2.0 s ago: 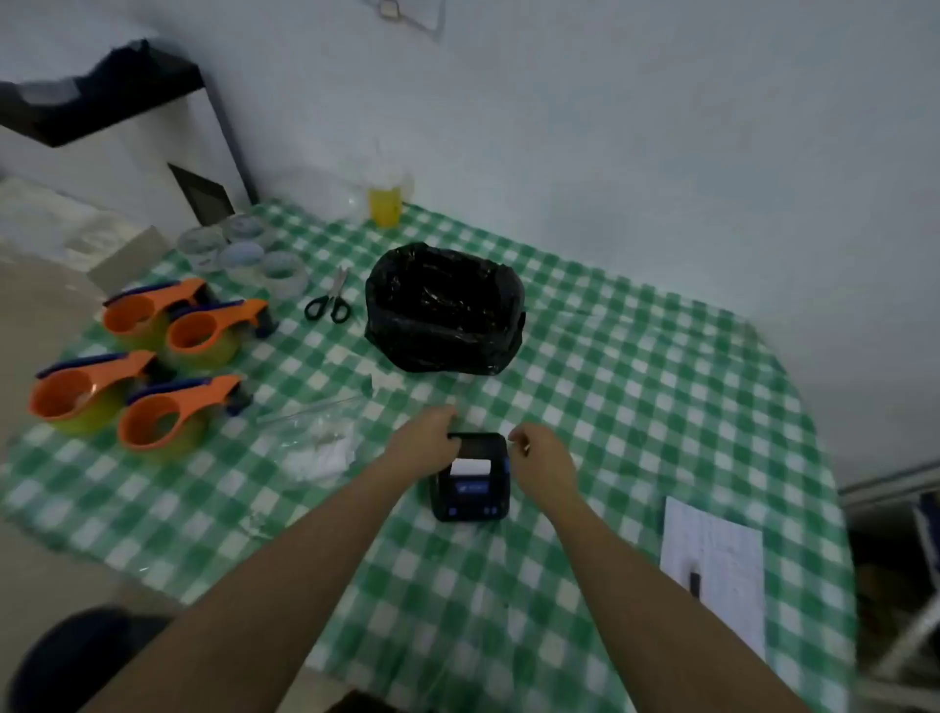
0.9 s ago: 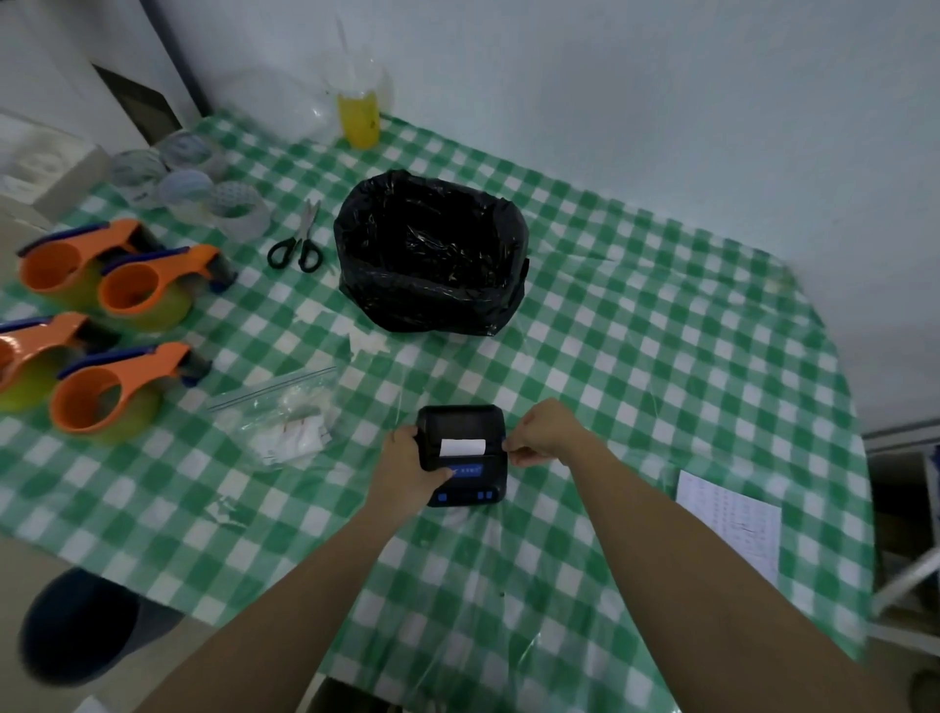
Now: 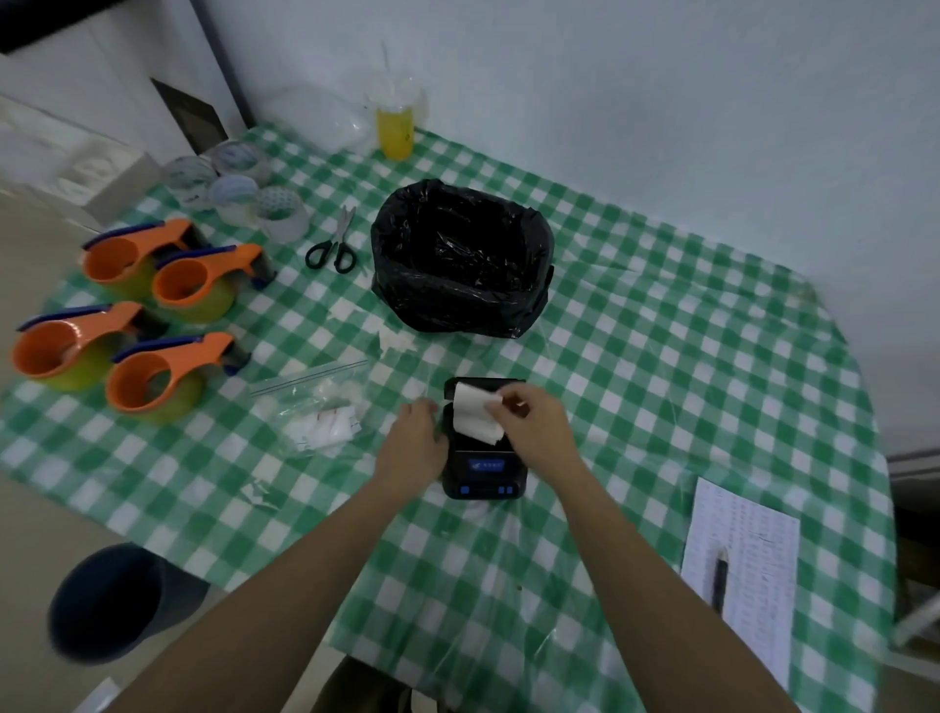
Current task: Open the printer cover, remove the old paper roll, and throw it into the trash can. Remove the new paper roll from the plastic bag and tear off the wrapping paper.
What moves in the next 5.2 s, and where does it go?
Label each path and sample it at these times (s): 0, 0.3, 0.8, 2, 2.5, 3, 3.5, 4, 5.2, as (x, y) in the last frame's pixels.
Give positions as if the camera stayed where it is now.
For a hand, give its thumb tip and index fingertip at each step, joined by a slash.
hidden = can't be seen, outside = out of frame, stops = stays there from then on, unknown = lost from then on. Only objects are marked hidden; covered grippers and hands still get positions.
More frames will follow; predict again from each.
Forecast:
small loose white paper roll: (477, 415) (474, 274) hidden (439, 257) stops
clear zip plastic bag: (314, 409) (314, 409) (329, 405) (384, 443) (395, 444) (393, 443) (392, 439) (365, 379) (344, 381)
full white paper roll: (327, 426) (327, 426) (327, 426) (388, 457) (399, 442) (396, 437) (402, 433) (436, 371) (468, 375)
small red and white wrapper seal: hidden hidden hidden hidden hidden hidden hidden (439, 374) (487, 380)
left hand: (439, 432)/(433, 407) (401, 330)/(402, 311) (329, 363)/(319, 354) (391, 421)/(388, 428) (374, 426)/(357, 432) (381, 405)/(376, 416) (396, 464)/(386, 407) (335, 405)/(321, 380) (477, 387)/(467, 349)
right hand: (488, 401)/(490, 402) (505, 221)/(507, 227) (420, 283)/(424, 268) (386, 434)/(388, 448) (424, 420)/(420, 432) (407, 432)/(406, 431) (393, 442)/(411, 413) (415, 394)/(442, 357) (494, 370)/(484, 365)

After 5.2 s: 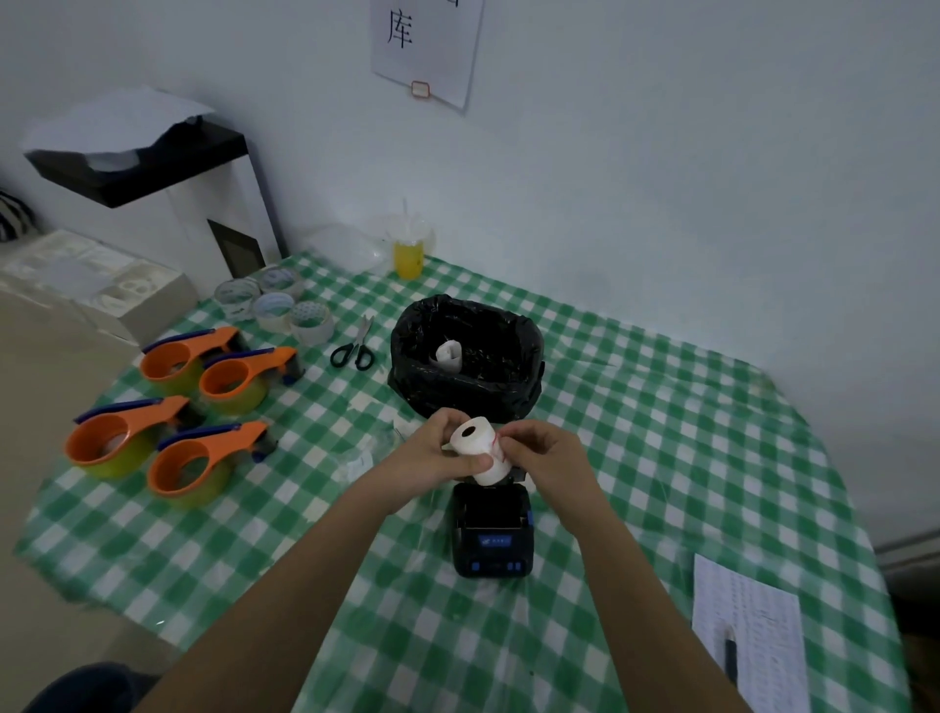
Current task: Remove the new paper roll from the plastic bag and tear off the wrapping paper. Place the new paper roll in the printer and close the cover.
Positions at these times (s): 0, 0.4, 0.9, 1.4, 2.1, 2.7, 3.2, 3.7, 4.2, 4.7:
full white paper roll: (480, 448) (476, 446) (453, 425) (438, 417) (471, 440) (490, 447) (501, 454) (508, 456) (500, 464) (514, 490)
small red and white wrapper seal: (498, 450) (495, 436) (514, 409) (483, 337) hidden hidden hidden hidden hidden hidden
left hand: (490, 455)/(479, 426) (496, 450)/(492, 422) (463, 425)/(451, 404) (449, 416)/(435, 400) (482, 438)/(469, 412) (494, 426)/(497, 433) (506, 426)/(491, 445) (508, 443)/(497, 450) (506, 453)/(501, 459) (475, 469)/(472, 455)
right hand: (503, 441)/(495, 437) (502, 432)/(492, 434) (528, 413)/(525, 405) (492, 340)/(496, 336) (483, 436)/(469, 426) (497, 479)/(503, 422) (488, 484)/(509, 432) (499, 480)/(518, 434) (511, 485)/(520, 484) (523, 513)/(531, 512)

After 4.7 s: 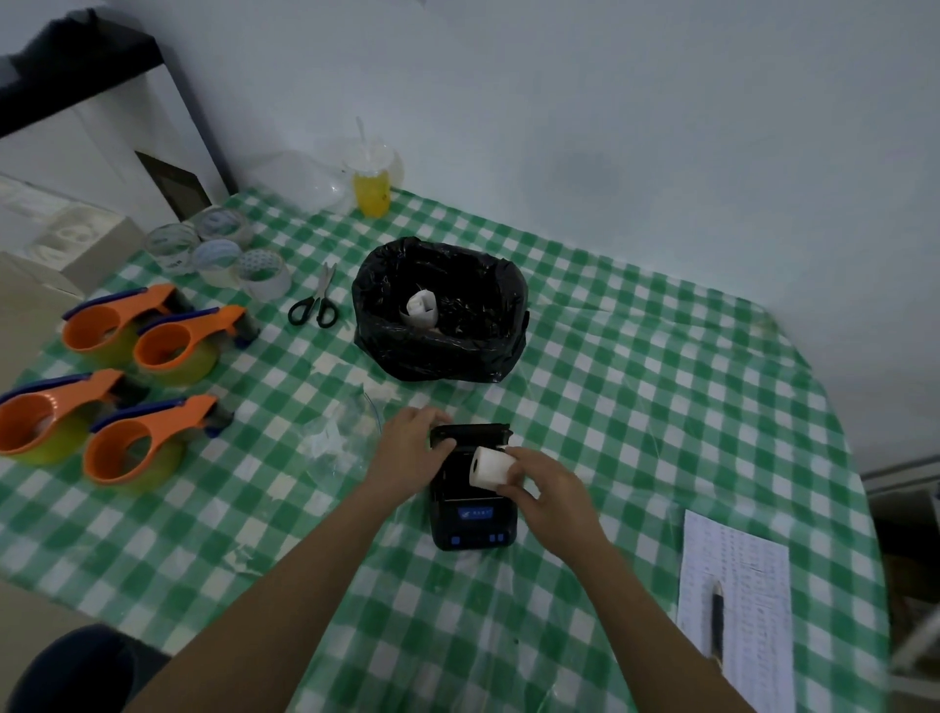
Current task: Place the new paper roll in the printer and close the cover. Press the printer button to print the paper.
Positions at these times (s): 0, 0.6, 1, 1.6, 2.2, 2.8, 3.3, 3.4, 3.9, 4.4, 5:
full white paper roll: (492, 469) (467, 475) (466, 472) (471, 474) (472, 489) (475, 500) stops
left hand: (450, 442)/(447, 425) (439, 436)/(447, 421) (439, 435)/(447, 420) (440, 438)/(448, 423) (440, 479)/(450, 445) (440, 506)/(451, 469) (447, 519)/(456, 466) (447, 520)/(456, 467) (446, 523)/(452, 468) (453, 541)/(429, 478) (453, 533)/(431, 481)
right hand: (504, 487)/(513, 486) (483, 481)/(489, 484) (485, 493)/(487, 493) (490, 522)/(481, 508) (485, 520)/(484, 513) (488, 539)/(484, 526) (491, 496)/(477, 460) (495, 496)/(481, 463) (501, 496)/(486, 465) (511, 524)/(510, 497) (523, 534)/(510, 497)

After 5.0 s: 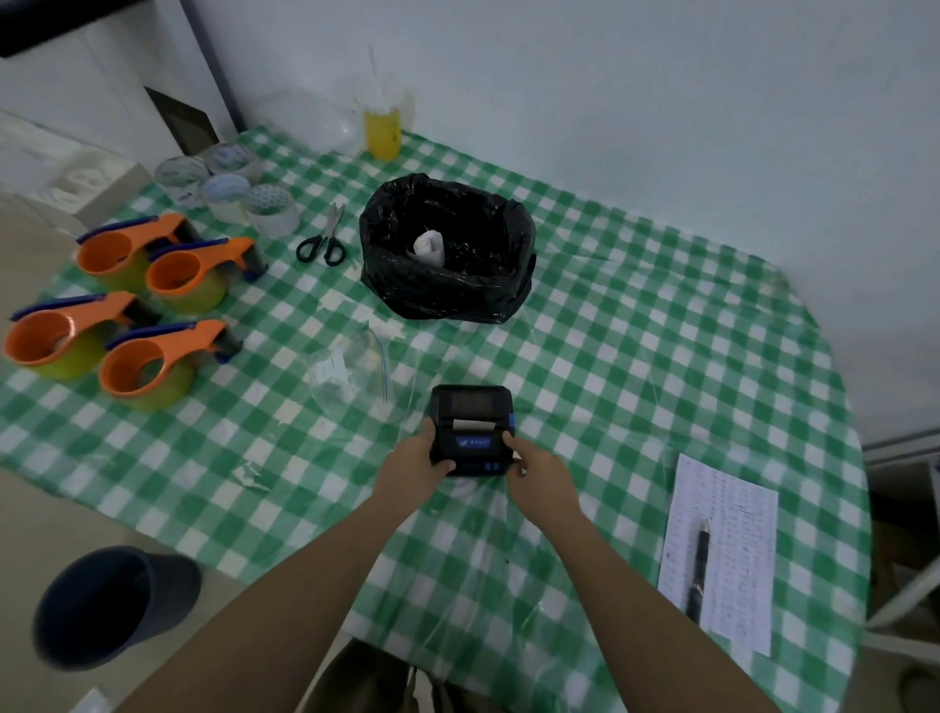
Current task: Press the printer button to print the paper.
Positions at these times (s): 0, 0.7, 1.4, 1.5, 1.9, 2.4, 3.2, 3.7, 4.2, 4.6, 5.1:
left hand: (450, 459)/(431, 412) (449, 459)/(429, 414) (449, 460)/(430, 412) (449, 458)/(430, 411) (449, 460)/(432, 412) (449, 458)/(432, 411) (450, 459)/(432, 413) (450, 460)/(436, 417) (446, 453)/(436, 421) (445, 453)/(442, 433) (444, 454)/(440, 434)
right hand: (518, 461)/(507, 429) (515, 464)/(506, 432) (515, 464)/(506, 432) (515, 465)/(507, 433) (516, 465)/(508, 433) (515, 466)/(506, 432) (515, 468)/(507, 433) (515, 471)/(506, 434) (507, 468)/(507, 434) (498, 468)/(507, 434) (498, 466)/(508, 435)

